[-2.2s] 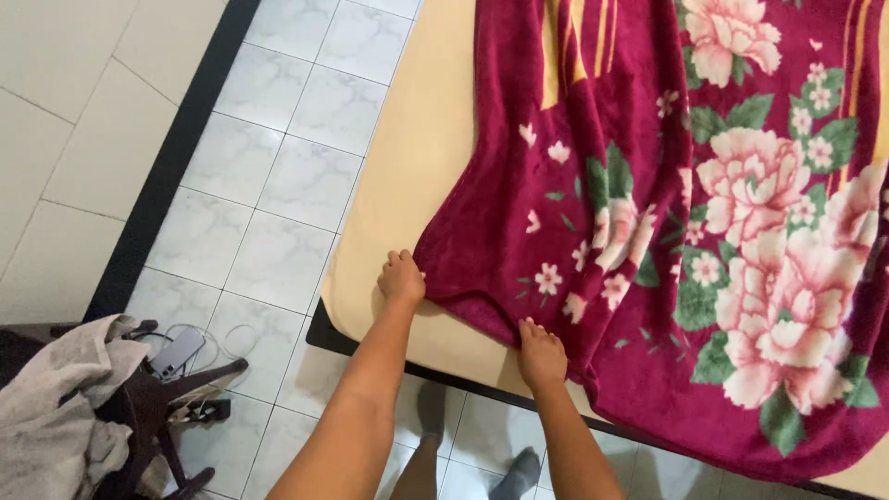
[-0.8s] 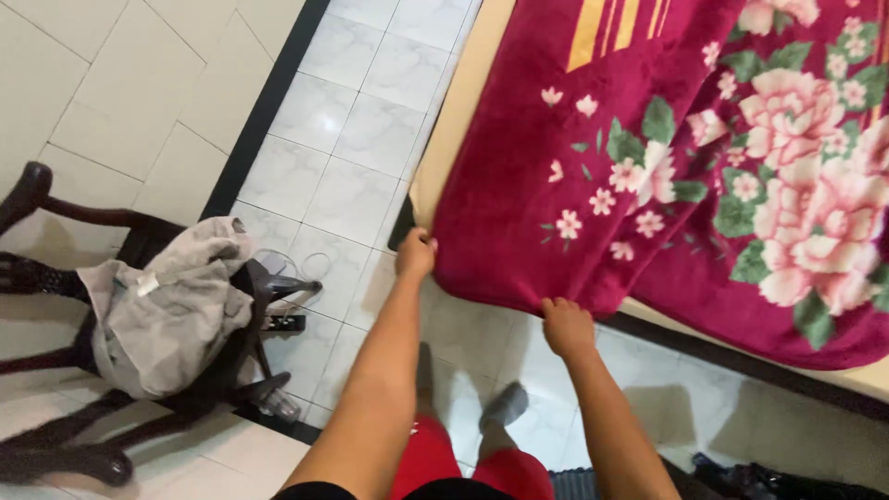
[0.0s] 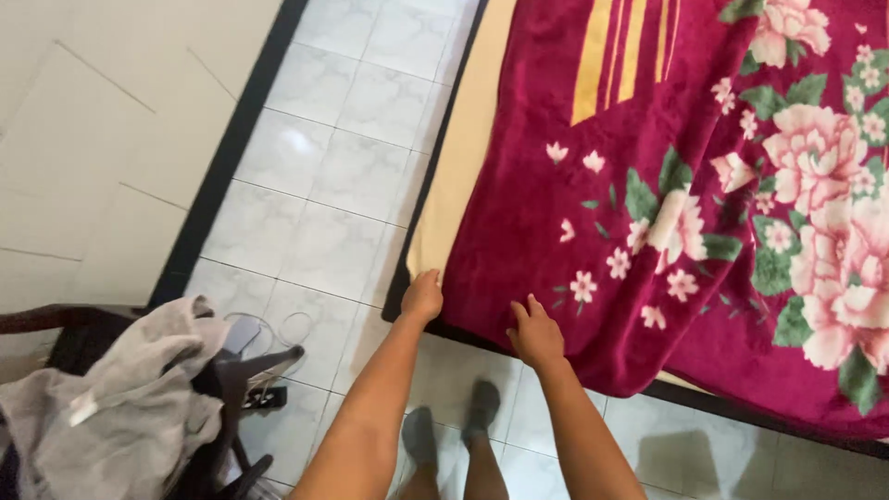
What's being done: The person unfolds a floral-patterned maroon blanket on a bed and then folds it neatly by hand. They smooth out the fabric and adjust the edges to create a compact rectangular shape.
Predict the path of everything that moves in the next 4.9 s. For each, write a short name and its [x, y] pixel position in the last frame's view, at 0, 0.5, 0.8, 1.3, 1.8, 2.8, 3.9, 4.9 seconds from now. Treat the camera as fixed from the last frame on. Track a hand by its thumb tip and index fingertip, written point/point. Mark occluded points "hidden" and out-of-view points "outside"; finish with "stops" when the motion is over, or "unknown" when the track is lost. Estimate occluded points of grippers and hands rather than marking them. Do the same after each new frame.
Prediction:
maroon floral blanket: [688, 187] [666, 185] [669, 171] [602, 125] stops
left hand: [437, 285]/[438, 275] [448, 301]/[435, 313] [434, 294]/[419, 289] [331, 252]/[321, 235] [186, 167]/[190, 160] outside outside outside
right hand: [511, 333]/[515, 306] [519, 303]/[521, 302] [508, 317]/[514, 307] [412, 224]/[418, 207] [345, 152]/[356, 142] outside outside outside

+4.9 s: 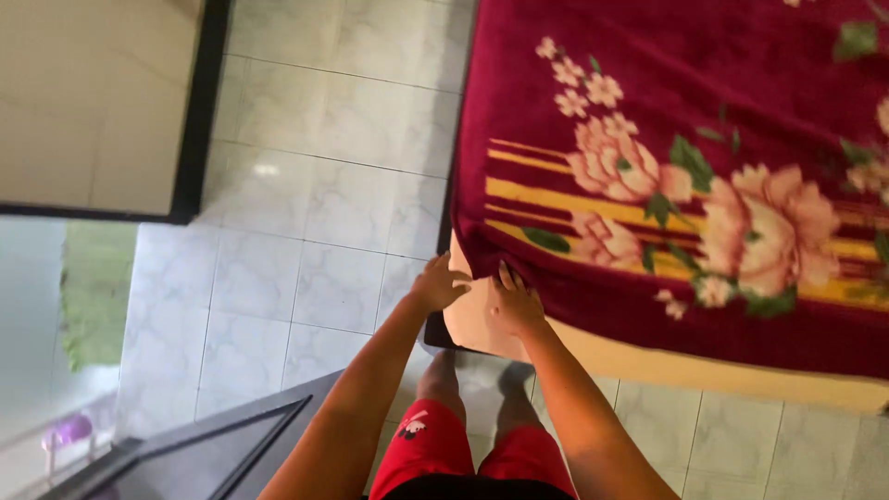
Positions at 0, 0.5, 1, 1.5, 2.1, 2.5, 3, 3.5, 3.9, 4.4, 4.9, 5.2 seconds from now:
maroon floral blanket: [681, 174] [699, 245] [715, 10] [715, 10] [715, 10] [715, 10] [715, 10] [715, 10] [715, 10] [659, 28] [659, 21] [677, 11]
left hand: [470, 286]/[470, 279] [413, 265]/[412, 262] [421, 278]/[402, 254] [434, 173]/[435, 156] outside outside outside outside outside outside outside outside
right hand: [493, 309]/[493, 278] [444, 340]/[439, 333] [465, 389]/[471, 355] [464, 229]/[479, 207] outside outside outside outside outside outside outside outside

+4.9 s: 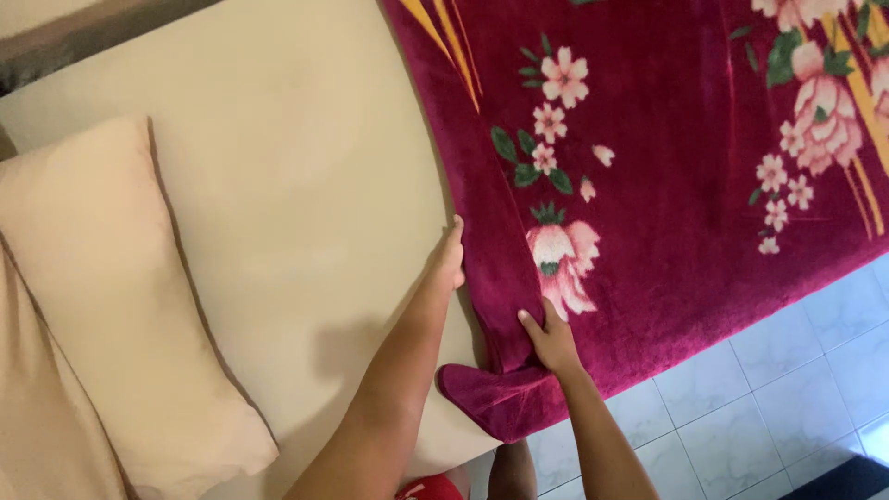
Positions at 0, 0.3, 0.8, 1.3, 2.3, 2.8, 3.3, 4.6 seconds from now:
maroon floral blanket: [667, 174] [641, 164] [556, 160] [550, 202] [632, 222] [589, 254] [579, 276] [732, 173]
left hand: [458, 211]/[455, 229] [386, 219]/[375, 213] [295, 280]/[291, 289] [377, 332]/[364, 329] [429, 380]/[418, 365] [466, 465]/[417, 443] [385, 455]/[383, 446] [683, 378]/[667, 347]
right hand: [519, 316]/[532, 300] [487, 322]/[515, 288] [391, 374]/[380, 323] [418, 375]/[407, 344] [443, 399]/[432, 369] [394, 450]/[388, 417] [486, 487]/[469, 429] [762, 278]/[764, 260]

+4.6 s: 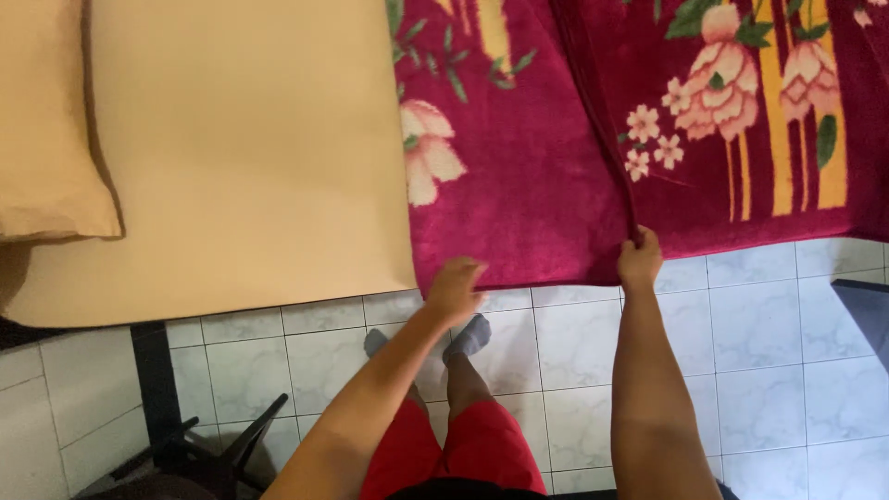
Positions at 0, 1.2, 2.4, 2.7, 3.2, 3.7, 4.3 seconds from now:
maroon floral blanket: [632, 132] [611, 149] [677, 36] [677, 36] outside [625, 22] [319, 83]
left hand: [486, 295]/[486, 265] [437, 270]/[434, 270] [614, 292]/[613, 236] [782, 286]/[782, 228] [856, 208]/[822, 166] outside outside
right hand: [627, 244]/[636, 227] [623, 251]/[636, 253] [735, 327]/[772, 316] outside outside [860, 163]/[879, 153] outside

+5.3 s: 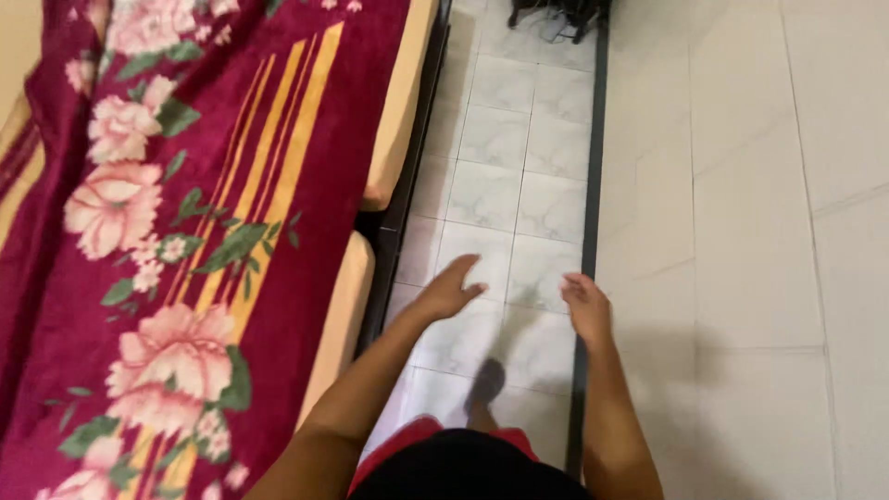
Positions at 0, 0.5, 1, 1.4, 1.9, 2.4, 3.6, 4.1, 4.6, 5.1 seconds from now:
maroon floral blanket: [181, 236] [181, 236] [181, 236] [181, 236] [181, 236] [181, 236] [181, 236] [224, 1] outside outside
left hand: [481, 288]/[476, 258] [409, 104]/[392, 103] outside outside outside outside outside outside outside outside
right hand: [562, 294]/[563, 278] [499, 79]/[495, 75] outside outside outside outside outside outside outside outside

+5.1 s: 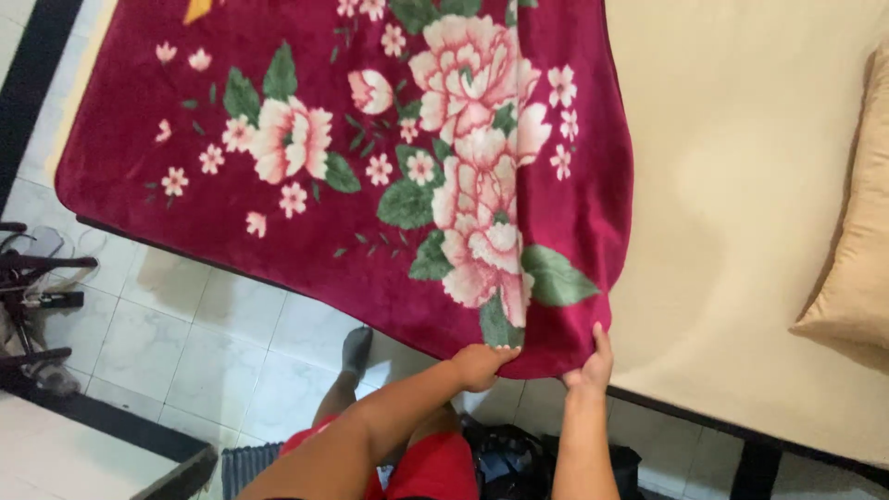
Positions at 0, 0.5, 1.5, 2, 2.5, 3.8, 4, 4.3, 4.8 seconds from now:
maroon floral blanket: [375, 160] [322, 159] [339, 139] [331, 149] [329, 156] [336, 152] [337, 154] [345, 142] [345, 140]
left hand: [492, 375]/[516, 350] [480, 399]/[476, 389] [271, 253]/[266, 247] [298, 275]/[290, 272] [311, 283]/[305, 274] [317, 230]/[310, 228] [304, 238]/[301, 238] [321, 226]/[315, 225] [370, 94]/[360, 97]
right hand: [599, 321]/[596, 315] [398, 350]/[382, 329] [485, 328]/[499, 336] [462, 362]/[462, 335] [481, 360]/[492, 344] [511, 292]/[531, 304] [511, 305]/[521, 322] [510, 267]/[526, 283] [532, 92]/[559, 89]

